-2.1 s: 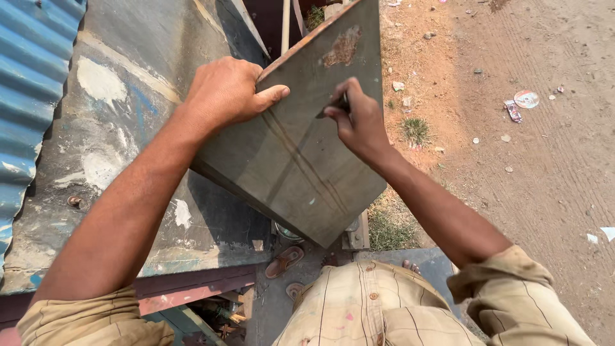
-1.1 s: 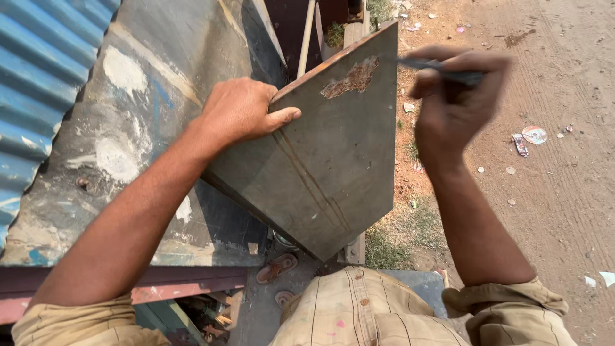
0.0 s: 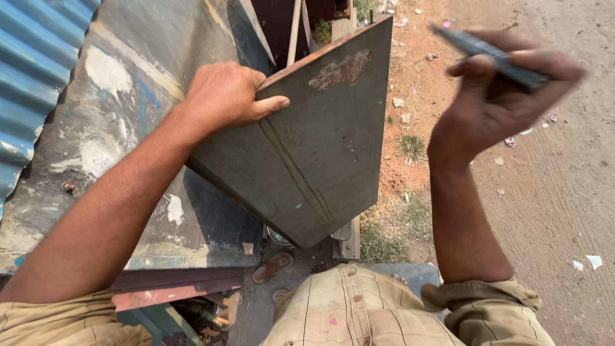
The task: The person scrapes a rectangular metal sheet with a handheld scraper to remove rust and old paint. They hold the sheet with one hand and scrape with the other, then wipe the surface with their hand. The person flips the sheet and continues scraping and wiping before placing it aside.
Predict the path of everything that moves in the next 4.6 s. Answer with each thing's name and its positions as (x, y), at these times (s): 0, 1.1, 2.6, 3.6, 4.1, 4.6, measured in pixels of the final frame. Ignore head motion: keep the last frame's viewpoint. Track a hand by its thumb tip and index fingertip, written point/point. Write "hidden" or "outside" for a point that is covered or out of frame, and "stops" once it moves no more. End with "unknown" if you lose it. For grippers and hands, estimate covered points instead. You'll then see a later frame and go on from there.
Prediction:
grey-green rectangular metal sheet: (307, 144) (323, 134) (339, 138) (327, 139) (323, 146) (319, 153)
flat steel scraper blade: (490, 58) (465, 62) (570, 68) (380, 129) (406, 208) hidden
left hand: (288, 103)/(258, 96) (314, 91)/(287, 81) (325, 103)/(295, 95) (312, 107)/(281, 99) unknown
right hand: (442, 67)/(461, 67) (428, 65)/(444, 70) (491, 56)/(523, 46) (378, 125)/(391, 119) (408, 205)/(417, 199) (514, 73)/(552, 74)

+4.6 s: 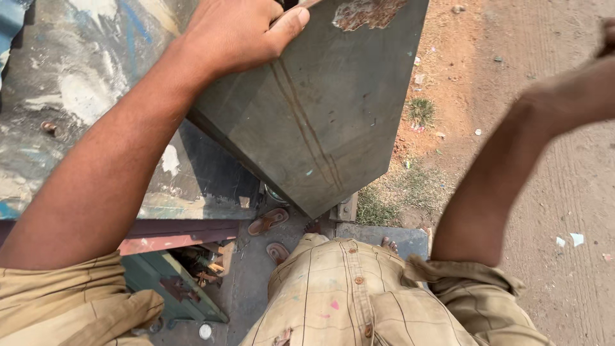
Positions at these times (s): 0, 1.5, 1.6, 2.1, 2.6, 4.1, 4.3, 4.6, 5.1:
grey-green rectangular metal sheet: (317, 101) (319, 132) (318, 130) (326, 135) (326, 126) (347, 112) (387, 119) (412, 221) (432, 164)
flat steel scraper blade: hidden (398, 73) (519, 40) (384, 85) (535, 57) hidden (493, 84) (512, 152) (497, 119)
left hand: (306, 19)/(279, 32) (312, 63)/(270, 62) (309, 66)/(268, 67) (317, 71)/(276, 71) (314, 64)/(272, 67) (339, 84)/(306, 69) (336, 143)/(331, 133) (426, 304)/(401, 282) (354, 222)/(354, 195)
right hand: outside (421, 51)/(447, 49) (491, 49)/(529, 45) (415, 72)/(440, 67) (471, 53)/(495, 57) unknown

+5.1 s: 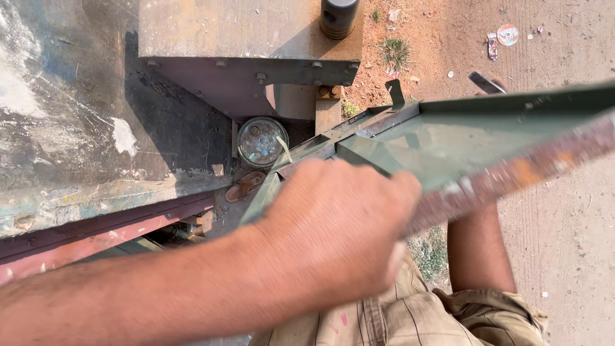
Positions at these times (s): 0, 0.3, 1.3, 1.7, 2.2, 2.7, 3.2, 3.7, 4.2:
grey-green rectangular metal sheet: (432, 149) (344, 91) (280, 55) (266, 46) (270, 25) (264, 23) (268, 21) (280, 23) (282, 23)
flat steel scraper blade: (487, 86) (502, 100) outside (450, 40) outside outside outside hidden hidden
left hand: (374, 248)/(370, 214) (280, 94)/(278, 54) (249, 10)/outside outside outside outside outside outside outside
right hand: (529, 93)/(524, 91) (513, 95)/(527, 97) outside outside outside outside outside unknown

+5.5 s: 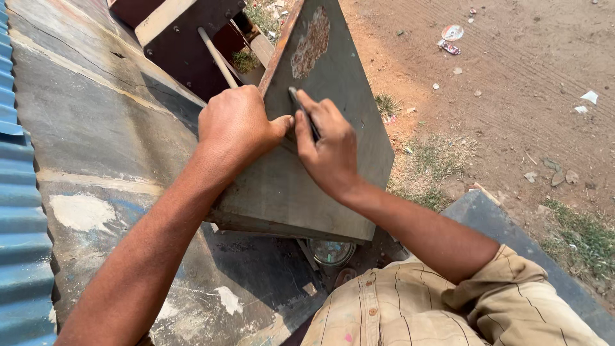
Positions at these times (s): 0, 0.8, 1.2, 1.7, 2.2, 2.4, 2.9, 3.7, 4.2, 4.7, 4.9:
grey-green rectangular metal sheet: (303, 159) (333, 140) (332, 149) (341, 137) (337, 134) (331, 143) (338, 130) (344, 128) (344, 132) (346, 128) (345, 137)
flat steel scraper blade: (304, 111) (356, 0) (345, 66) (365, 28) (364, 48) (343, 107) (354, 27) outside (366, 75) (390, 26) (391, 25)
left hand: (294, 128)/(253, 120) (313, 128)/(275, 123) (321, 122)/(283, 116) (325, 118)/(285, 117) (326, 117)/(287, 116) (325, 118)/(285, 114) (322, 113)/(283, 112) (328, 114)/(291, 111) (342, 103)/(309, 96) (332, 109)/(294, 105) (332, 111)/(294, 110)
right hand: (310, 86)/(307, 65) (342, 41)/(339, 26) (342, 48)/(339, 36) (355, 49)/(350, 44) (357, 64)/(352, 58) (349, 80)/(344, 64) (346, 36)/(346, 20) (410, 7)/(403, 15) (369, 59)/(375, 52) (367, 35)/(369, 29) (364, 37)/(365, 35)

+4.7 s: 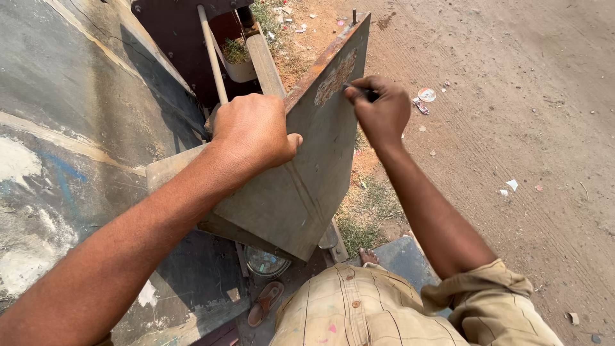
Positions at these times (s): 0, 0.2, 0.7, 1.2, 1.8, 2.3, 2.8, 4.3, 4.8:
grey-green rectangular metal sheet: (303, 163) (300, 170) (299, 170) (296, 171) (309, 162) (306, 172) (293, 184) (302, 175) (300, 162)
flat steel scraper blade: (361, 91) (361, 92) (341, 108) (329, 114) (356, 85) (380, 84) (313, 97) hidden hidden
folded dark sandpaper: hidden hidden hidden hidden hidden hidden (283, 78) (292, 79) (392, 47)
left hand: (295, 144)/(264, 130) (295, 146)/(263, 134) (297, 146)/(265, 134) (297, 144)/(265, 130) (300, 145)/(269, 126) (301, 110)/(271, 100) (296, 63)/(282, 88) (224, 50)/(203, 69) (259, 161)/(255, 138)
right hand: (342, 92)/(345, 88) (339, 93)/(340, 92) (330, 102)/(332, 100) (336, 89)/(338, 91) (344, 75)/(346, 77) (370, 91)/(371, 74) (290, 96)/(306, 83) (288, 95)/(279, 94) (382, 67)/(398, 23)

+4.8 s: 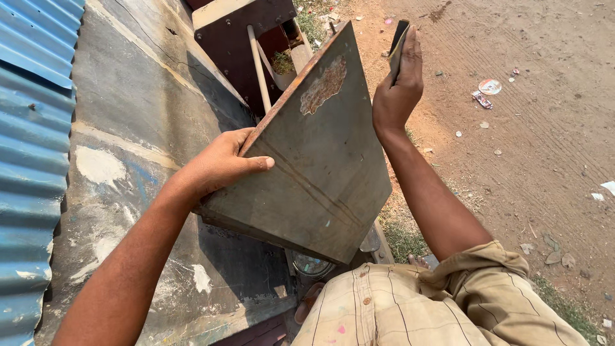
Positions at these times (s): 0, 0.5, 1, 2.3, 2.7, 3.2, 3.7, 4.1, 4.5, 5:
grey-green rectangular metal sheet: (312, 163) (320, 161) (313, 162) (271, 195) (268, 256) (299, 283) (315, 268) (312, 265) (303, 262) (302, 278)
folded dark sandpaper: (398, 50) (304, 115) (340, 72) (429, 177) (371, 143) (345, 173) (309, 202) (278, 151) (303, 283) (291, 300)
left hand: (273, 163)/(273, 144) (280, 156)/(284, 138) (280, 157)/(282, 138) outside outside outside outside outside outside outside
right hand: (391, 69)/(401, 27) (302, 133)/(311, 94) (320, 93)/(337, 56) (422, 166)/(399, 167) (366, 142)/(364, 144) (335, 170)/(338, 164) (316, 223)/(303, 195) (277, 159)/(264, 150) (309, 274)/(288, 280) (304, 300)/(288, 290)

